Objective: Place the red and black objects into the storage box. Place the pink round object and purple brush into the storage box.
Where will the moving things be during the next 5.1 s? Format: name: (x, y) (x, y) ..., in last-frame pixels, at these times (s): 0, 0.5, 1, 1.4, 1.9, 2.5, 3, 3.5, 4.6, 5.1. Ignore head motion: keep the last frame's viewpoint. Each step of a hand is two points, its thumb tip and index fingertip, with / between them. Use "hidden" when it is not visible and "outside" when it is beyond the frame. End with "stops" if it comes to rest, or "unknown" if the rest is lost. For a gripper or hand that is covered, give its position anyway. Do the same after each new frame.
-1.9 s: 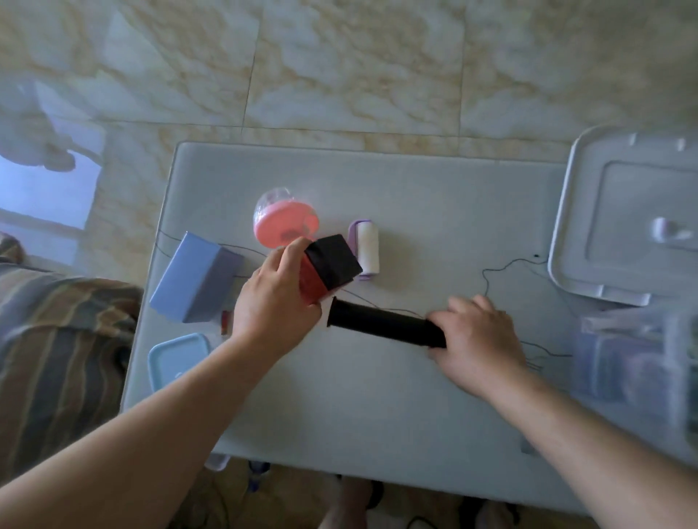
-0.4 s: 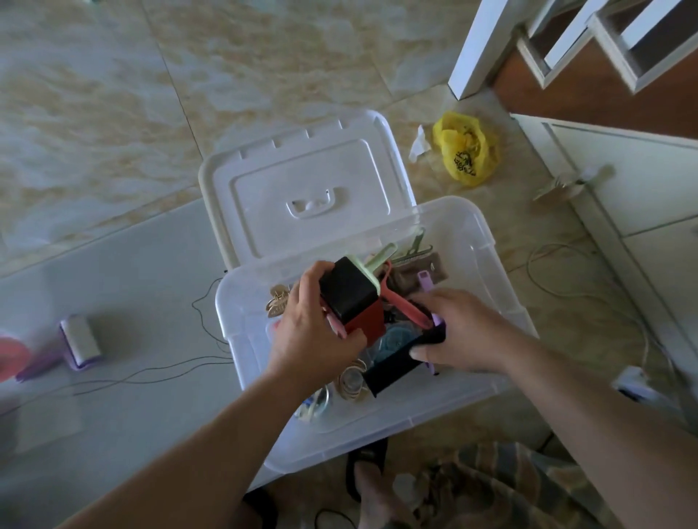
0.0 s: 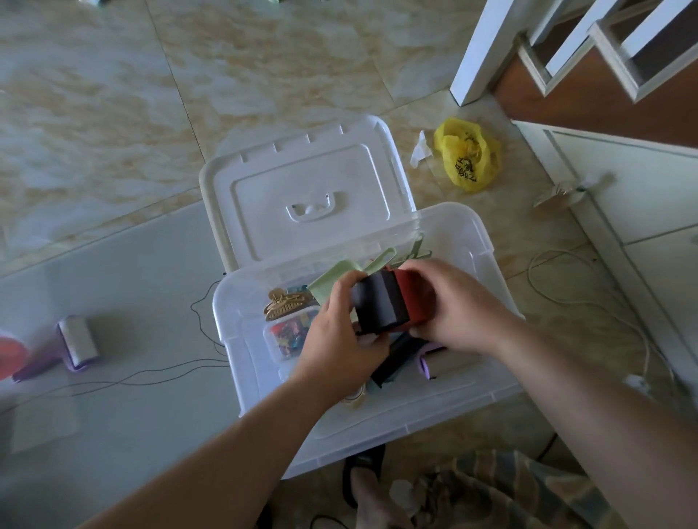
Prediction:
red box with black end: (395, 300) (412, 273) (420, 271) stops
pink round chopper: (8, 356) (8, 356) (8, 356) (8, 356) (8, 356) (36, 395) (192, 337) (302, 314) (283, 323) (283, 323)
purple lint roller: (63, 349) (63, 349) (63, 349) (63, 349) (63, 349) (104, 365) (321, 310) (410, 341) (366, 358) (357, 385)
left hand: (390, 336)/(366, 277) (335, 352)/(334, 300) (277, 351)/(273, 310) (46, 402)/(29, 364) outside (10, 416)/outside (152, 350)/(148, 292) (287, 353)/(293, 292) (308, 374)/(332, 337) (347, 407)/(371, 382)
right hand: (407, 329)/(395, 279) (446, 292)/(426, 244) (334, 333)/(320, 290) (134, 348)/(116, 315) (43, 374)/(38, 347) (92, 375)/(101, 363) (302, 300)/(323, 307) (396, 331)/(408, 338) (370, 346)/(372, 361) (385, 360)/(377, 331)

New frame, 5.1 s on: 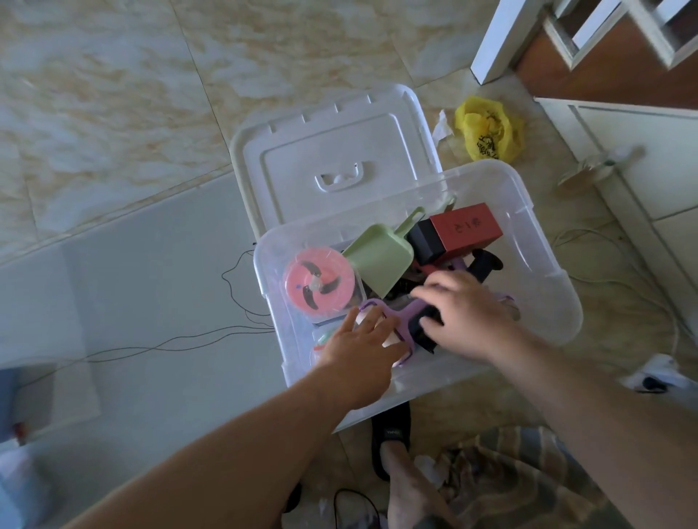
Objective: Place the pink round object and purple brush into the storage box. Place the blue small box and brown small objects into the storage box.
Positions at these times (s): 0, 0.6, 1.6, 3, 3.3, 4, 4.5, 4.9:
pink round chopper: (320, 282) (320, 282) (320, 282) (320, 282) (320, 282) (320, 282) (320, 282) (336, 287)
food container with light blue lid: (22, 489) (22, 489) (6, 492) (357, 296) (395, 340) (480, 302) (482, 316) (482, 316)
small reddish-brown stick: (21, 433) (21, 433) (15, 433) (394, 272) (446, 328) (529, 286) (480, 252) hidden
left hand: (386, 362)/(408, 339) (227, 340)/(231, 303) (23, 486)/outside (350, 363)/(362, 256) (392, 391)/(432, 313) (490, 346)/(507, 274) (441, 302)/(439, 261) (355, 312)/(351, 261)
right hand: (424, 315)/(414, 289) (293, 309)/(280, 288) (16, 444)/outside (386, 285)/(401, 280) (435, 339)/(457, 341) (520, 293)/(539, 292) (475, 255)/(483, 251) (374, 273)/(381, 266)

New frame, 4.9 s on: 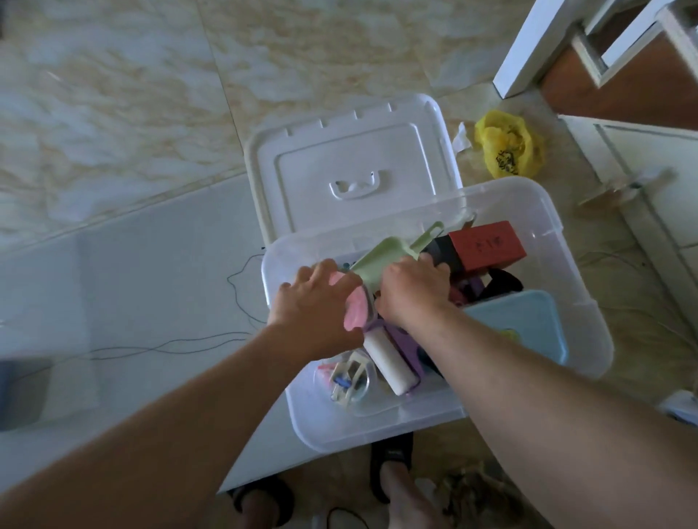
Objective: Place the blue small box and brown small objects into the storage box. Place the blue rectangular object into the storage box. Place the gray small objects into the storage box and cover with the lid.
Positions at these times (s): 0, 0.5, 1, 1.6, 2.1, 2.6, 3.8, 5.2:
pink round chopper: (345, 302) (326, 310) stops
blue rectangular box: (9, 393) (9, 393) (9, 393) outside (68, 321) (327, 234) (390, 271) (381, 279)
gray translucent protractor: hidden (310, 387) (310, 387) (310, 387) (310, 387) (310, 387) hidden (277, 388)
left hand: (363, 331)/(361, 276) (296, 327)/(290, 277) outside outside outside (275, 290)/(258, 206) (375, 315)/(395, 266) (246, 410)/(273, 381)
right hand: (385, 289)/(392, 283) (354, 291)/(344, 250) (61, 344)/(37, 318) outside (27, 353)/outside (299, 232)/(326, 186) (396, 255)/(395, 232) (278, 446)/(281, 397)

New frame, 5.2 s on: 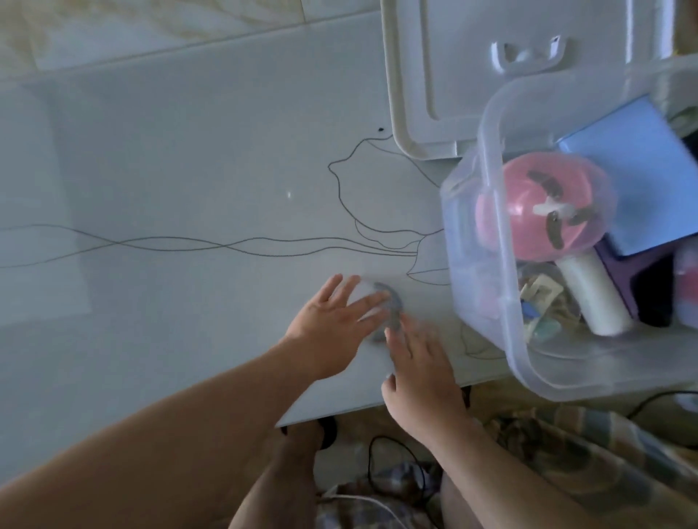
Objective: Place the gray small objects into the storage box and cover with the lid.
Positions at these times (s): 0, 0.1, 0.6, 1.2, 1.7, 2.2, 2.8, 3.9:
gray translucent protractor: (385, 311) (346, 312) (292, 311) (318, 384) (300, 403) (619, 187) (570, 299) (593, 293)
left hand: (353, 331)/(388, 301) (318, 336)/(347, 307) (318, 405)/(320, 411) (313, 400)/(316, 417) (285, 418)/(293, 425) (604, 213)/(624, 205) (602, 260)/(581, 200) (458, 120)/(501, 71)
right hand: (391, 376)/(393, 321) (376, 357)/(375, 313) (307, 314)/(293, 279) (332, 381)/(322, 364) (313, 425)/(297, 381) (687, 229)/outside (597, 352)/(606, 285) outside

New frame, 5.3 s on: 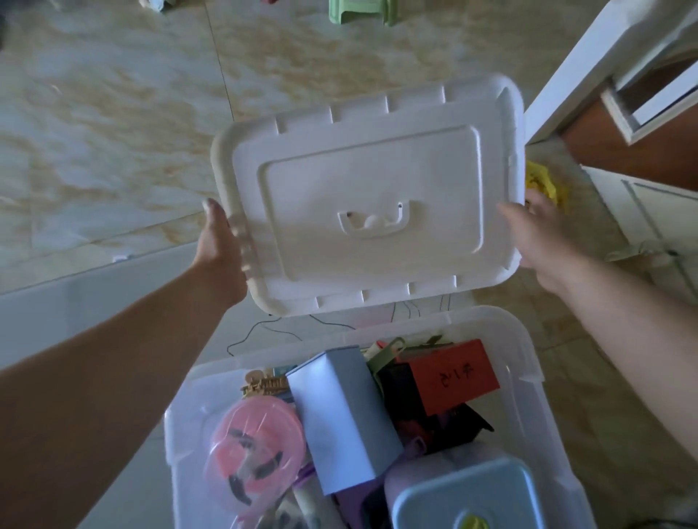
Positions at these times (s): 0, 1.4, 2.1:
white storage box lid: (371, 202) (375, 429) (324, 338)
clear plastic storage box: (371, 436) (379, 482) (322, 376)
left hand: (211, 201)/(253, 214) outside (137, 434)/(131, 454)
right hand: (503, 203)/(500, 205) (531, 442)/(561, 381) (450, 323)/(477, 277)

